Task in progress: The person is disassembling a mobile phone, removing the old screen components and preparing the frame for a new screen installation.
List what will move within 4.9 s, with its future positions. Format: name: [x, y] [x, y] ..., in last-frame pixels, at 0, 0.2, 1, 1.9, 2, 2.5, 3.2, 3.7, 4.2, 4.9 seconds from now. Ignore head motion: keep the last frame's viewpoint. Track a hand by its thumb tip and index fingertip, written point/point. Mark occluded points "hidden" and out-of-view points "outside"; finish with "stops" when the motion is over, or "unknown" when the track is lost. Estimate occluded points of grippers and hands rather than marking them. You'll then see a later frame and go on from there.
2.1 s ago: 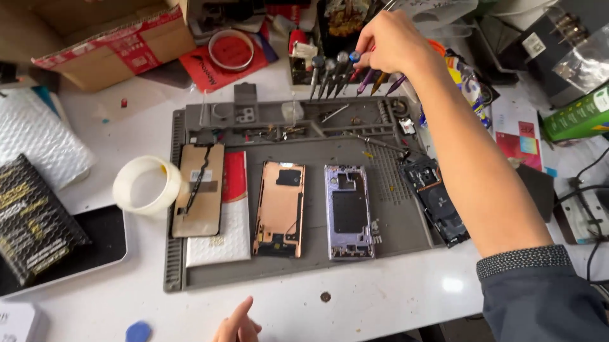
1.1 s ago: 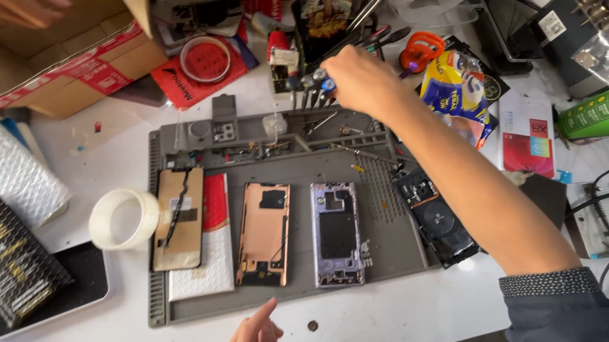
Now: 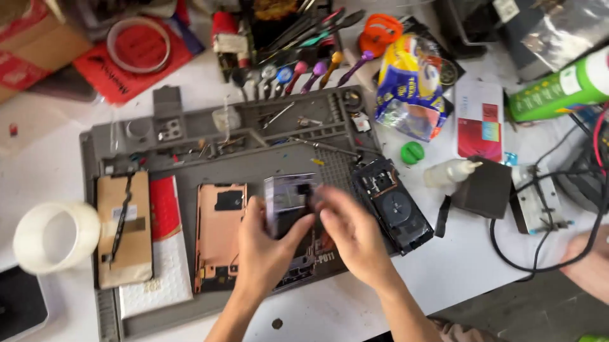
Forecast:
purple phone frame: [290, 220] [279, 234] [293, 233] [270, 215] [272, 216] [274, 222] [277, 221] [283, 226] [277, 226] [283, 231]
left hand: [308, 220]/[278, 220] [299, 214]/[289, 211] [239, 202]/[286, 213] [212, 189]/[260, 194] [220, 191]/[265, 196] [229, 190]/[276, 199] [242, 192]/[280, 199] [297, 213]/[291, 207] [288, 204]/[288, 205] [302, 214]/[295, 211]
right hand: [321, 218]/[313, 196] [309, 234]/[308, 212] [300, 266]/[296, 257] [333, 212]/[329, 226] [366, 188]/[375, 199] [415, 172]/[410, 179] [478, 255]/[432, 246] [304, 227]/[305, 200] [294, 226]/[292, 201] [303, 213]/[297, 214]

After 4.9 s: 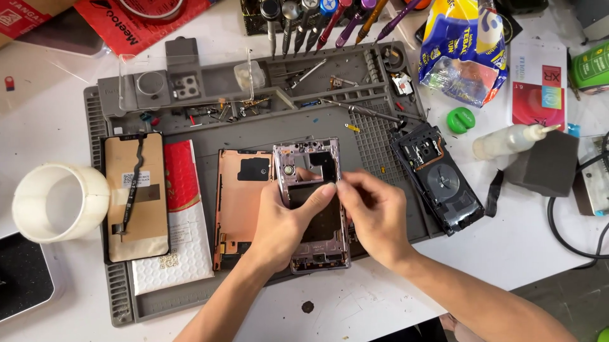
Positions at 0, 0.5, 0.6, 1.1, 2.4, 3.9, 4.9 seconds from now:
purple phone frame: [311, 205] [310, 205] [310, 204] [312, 204] [300, 209] [220, 219] [235, 200]
left hand: [340, 183]/[329, 181] [339, 183]/[328, 182] [335, 180]/[325, 180] [336, 178]/[325, 177] [322, 184]/[317, 190] [189, 193]/[214, 193] [198, 176]/[233, 182]
right hand: [340, 184]/[331, 185] [339, 181]/[330, 186] [336, 178]/[328, 185] [337, 175]/[331, 188] [605, 262]/[576, 245] [339, 196]/[344, 204] [339, 201]/[352, 212]

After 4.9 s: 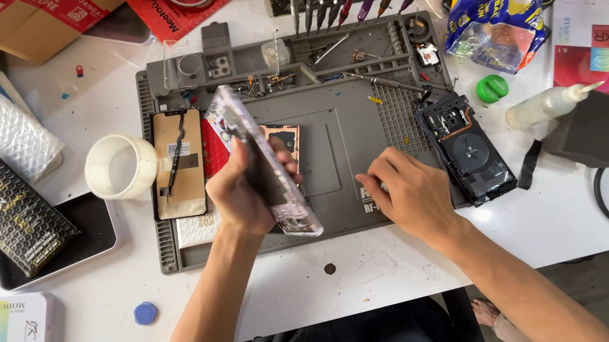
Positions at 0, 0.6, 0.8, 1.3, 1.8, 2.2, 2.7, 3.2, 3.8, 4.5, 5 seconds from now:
purple phone frame: [264, 163] [216, 166] [193, 165] [147, 165] [164, 166] [190, 159] [190, 156] [190, 153] [190, 156] [192, 158] [160, 156]
copper-backed phone screen: [283, 157] [283, 157] [283, 157] [283, 157] [283, 157] [283, 157] [283, 157] [283, 157] [283, 157] [283, 157] [262, 169]
left hand: [232, 139]/[262, 149] [181, 144]/[212, 155] [165, 143]/[196, 154] [120, 147]/[155, 157] [129, 145]/[164, 156] [165, 143]/[192, 151] [163, 138]/[191, 144] [164, 135]/[190, 141] [167, 133]/[192, 137] [155, 131]/[183, 130] [123, 138]/[159, 136]
right hand: [362, 171]/[375, 182] [350, 179]/[364, 184] [375, 172]/[395, 179] [313, 179]/[311, 177] [379, 170]/[366, 168] [475, 115]/[467, 107] [485, 108]/[472, 106] [444, 150]/[473, 110] [442, 158]/[475, 111] [321, 186]/[333, 178] [296, 158]/[301, 166]

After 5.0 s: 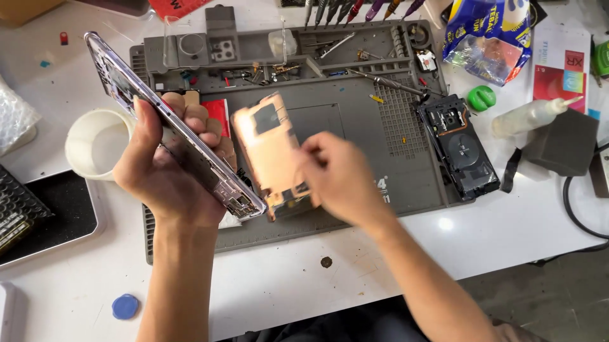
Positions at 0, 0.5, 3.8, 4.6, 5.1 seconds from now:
purple phone frame: [175, 129] [161, 128] [212, 181] [263, 156] hidden
copper-backed phone screen: [273, 155] [323, 101] [542, 196] stops
left hand: [140, 105]/[175, 108] [124, 104]/[161, 110] [201, 143]/[200, 148] [254, 139]/[258, 159] unknown
right hand: [306, 147]/[308, 155] [342, 118]/[349, 116] outside [366, 150]/[359, 158] [397, 150]/[388, 157]

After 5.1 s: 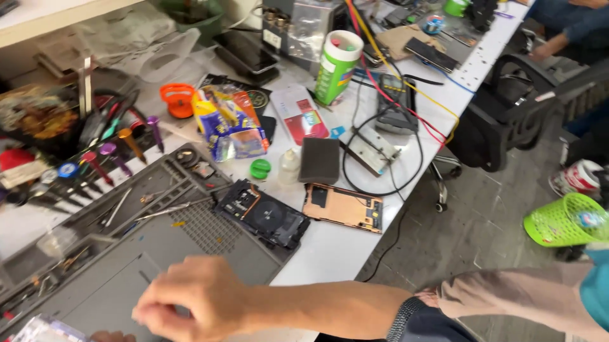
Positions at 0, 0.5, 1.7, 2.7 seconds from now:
right hand: [150, 304]/[148, 313] outside [119, 337]/[139, 341] outside

